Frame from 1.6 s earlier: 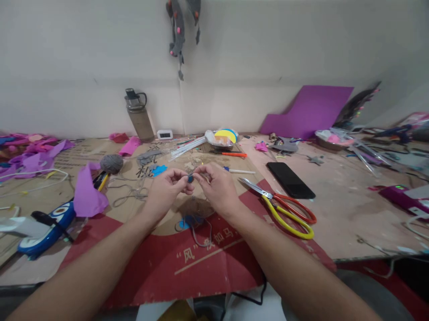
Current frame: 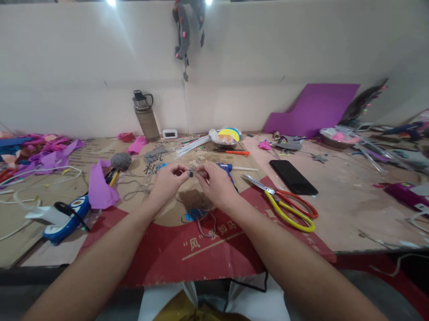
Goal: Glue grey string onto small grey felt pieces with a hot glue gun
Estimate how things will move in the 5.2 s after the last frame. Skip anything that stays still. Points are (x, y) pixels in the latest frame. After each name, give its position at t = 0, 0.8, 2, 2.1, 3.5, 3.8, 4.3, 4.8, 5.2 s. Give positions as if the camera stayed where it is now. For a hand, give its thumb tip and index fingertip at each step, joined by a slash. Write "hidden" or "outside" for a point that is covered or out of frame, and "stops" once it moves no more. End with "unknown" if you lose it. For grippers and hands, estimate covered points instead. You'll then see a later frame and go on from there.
small grey and blue felt piece: (191, 174) (191, 172) (178, 160) (171, 157) (176, 160) stops
blue hot glue gun: (226, 169) (226, 169) (226, 169) (226, 169) hidden (216, 155) (201, 163) (198, 166) (198, 167)
grey string: (204, 218) (205, 218) (204, 217) (204, 218) (195, 212) stops
left hand: (190, 173)/(189, 174) (191, 170)/(189, 171) (179, 159)/(176, 160) (170, 155)/(167, 156) (175, 158)/(175, 161) stops
right hand: (198, 174)/(197, 174) (194, 172)/(196, 171) (191, 178)/(192, 185) (186, 184)/(187, 191) unknown

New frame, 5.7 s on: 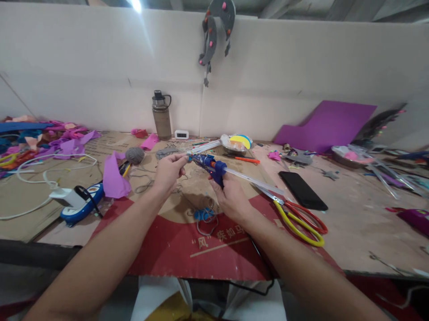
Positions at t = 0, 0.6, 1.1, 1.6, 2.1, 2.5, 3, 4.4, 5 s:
small grey and blue felt piece: (189, 158) (186, 156) (192, 158) (196, 162) (197, 161) (196, 163) (198, 164) (186, 156) (200, 167)
blue hot glue gun: (214, 167) (216, 168) (229, 167) (235, 176) stops
left hand: (189, 156)/(188, 159) (186, 155)/(184, 157) (190, 157)/(190, 158) (193, 162)/(194, 162) (196, 160)/(193, 160) (195, 163)/(193, 163) (199, 165)/(196, 164) (185, 156)/(185, 157) (200, 166)/(197, 168)
right hand: (213, 180)/(209, 176) (213, 181)/(210, 177) (230, 175)/(233, 177) (195, 166)/(203, 159) (201, 164)/(202, 168) (201, 164)/(204, 171) (203, 163)/(206, 167) (198, 176)/(195, 180) (200, 171)/(205, 162)

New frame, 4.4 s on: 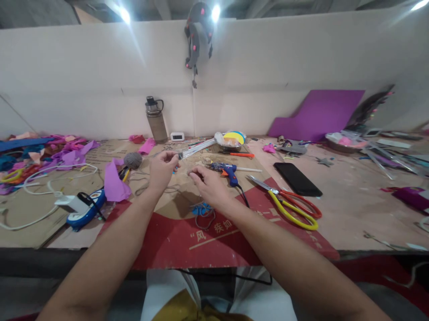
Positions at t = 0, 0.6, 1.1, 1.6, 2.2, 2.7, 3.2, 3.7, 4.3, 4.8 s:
small grey and blue felt piece: (180, 156) (193, 165) (198, 169) (184, 159) (194, 168) (192, 167) (186, 164) (115, 136) (124, 133) (142, 139)
grey string: (203, 208) (204, 205) (205, 205) (204, 208) (204, 206) (203, 207) (204, 207) (198, 199) (199, 210) (199, 205)
left hand: (178, 156)/(179, 157) (194, 164)/(191, 166) (198, 166)/(197, 166) (183, 159)/(183, 159) (196, 165)/(194, 170) (195, 165)/(193, 170) (188, 160)/(186, 162) (111, 134)/(115, 135) (120, 136)/(123, 133) (139, 135)/(141, 138)
right hand: (191, 174)/(189, 177) (194, 169)/(198, 160) (200, 165)/(200, 170) (189, 180)/(190, 187) (200, 165)/(196, 160) (212, 154)/(211, 159) (192, 168)/(193, 175) (246, 128)/(239, 144) (183, 198)/(177, 201) (195, 198)/(194, 204)

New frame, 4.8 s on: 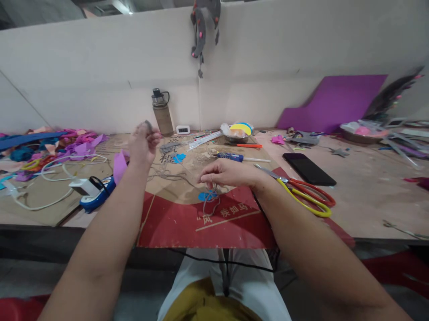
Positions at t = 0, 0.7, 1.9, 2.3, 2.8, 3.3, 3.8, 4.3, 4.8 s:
small grey and blue felt piece: (147, 126) (183, 142) (189, 141) (182, 139) (183, 140) (182, 140) (183, 140) (180, 139) (184, 141)
blue hot glue gun: (232, 158) (227, 157) (219, 136) (211, 141) (207, 144) stops
left hand: (145, 121)/(147, 125) (183, 140)/(182, 142) (188, 138)/(187, 141) (181, 137)/(181, 141) (182, 138)/(181, 140) (182, 137)/(181, 141) (183, 138)/(183, 142) (181, 136)/(180, 141) (184, 139)/(183, 142)
right hand: (200, 180)/(200, 187) (229, 165)/(231, 167) (212, 147)/(219, 138) (207, 155)/(207, 148) stops

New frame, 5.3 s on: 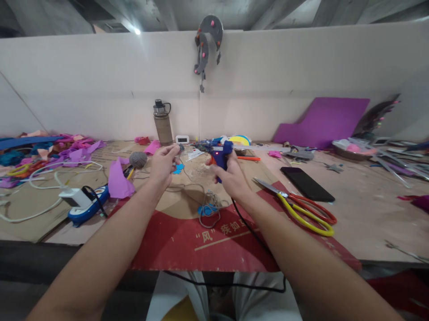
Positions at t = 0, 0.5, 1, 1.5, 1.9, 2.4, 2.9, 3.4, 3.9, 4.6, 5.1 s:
small grey and blue felt piece: (181, 148) (192, 153) (200, 159) (203, 162) (203, 163) (206, 169) (202, 165) (204, 164) (208, 166) (196, 159) (163, 138)
blue hot glue gun: (220, 152) (232, 170) (243, 171) stops
grey string: (206, 200) (208, 199) (210, 200) (210, 200) (210, 201) (209, 201) (209, 201) (210, 201) (210, 201) (210, 202) (205, 217)
left hand: (181, 146)/(179, 148) (190, 153)/(190, 153) (199, 159)/(199, 159) (203, 160)/(202, 162) (202, 160)/(202, 164) (205, 169)/(206, 168) (201, 163)/(199, 164) (203, 162)/(201, 163) (206, 166)/(204, 166) (196, 159)/(195, 160) (164, 139)/(162, 140)
right hand: (214, 165)/(214, 157) (234, 166)/(241, 166) (202, 164)/(208, 156) (208, 159)/(211, 165) (206, 160)/(206, 162) (209, 168)/(207, 169) (206, 167)/(208, 168) (208, 163)/(211, 166) (211, 164)/(211, 167) (206, 167)/(205, 166) (185, 195)/(186, 200)

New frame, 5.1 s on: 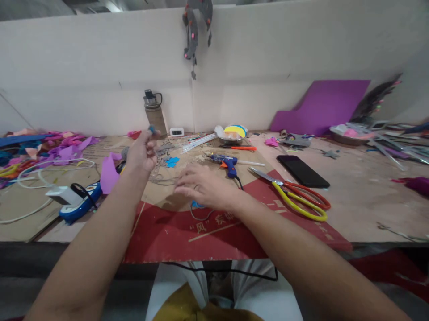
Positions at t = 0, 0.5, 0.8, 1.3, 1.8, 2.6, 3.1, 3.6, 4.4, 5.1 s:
small grey and blue felt piece: (151, 130) (149, 130) (169, 142) (176, 145) (178, 147) (178, 146) (176, 145) (183, 146) (192, 151) (194, 154)
blue hot glue gun: (227, 162) (222, 160) (221, 146) (203, 145) (200, 146) (201, 145) (204, 143) (222, 155) (233, 162) (233, 162)
grey string: (199, 210) (201, 191) stops
left hand: (153, 131)/(151, 132) (149, 132)/(148, 133) (169, 142)/(167, 145) (175, 145)/(175, 149) (177, 147)/(177, 149) (177, 146)/(176, 149) (175, 145)/(175, 148) (181, 147)/(181, 149) (190, 151)/(189, 153) (195, 153)/(193, 154)
right hand: (176, 188)/(178, 194) (223, 166)/(227, 167) (220, 157)/(220, 152) (206, 161)/(201, 150) (205, 163)/(200, 154) (204, 162)/(200, 153) (206, 161)/(202, 152) (223, 163)/(227, 162) (198, 153)/(200, 154) (200, 151)/(203, 155)

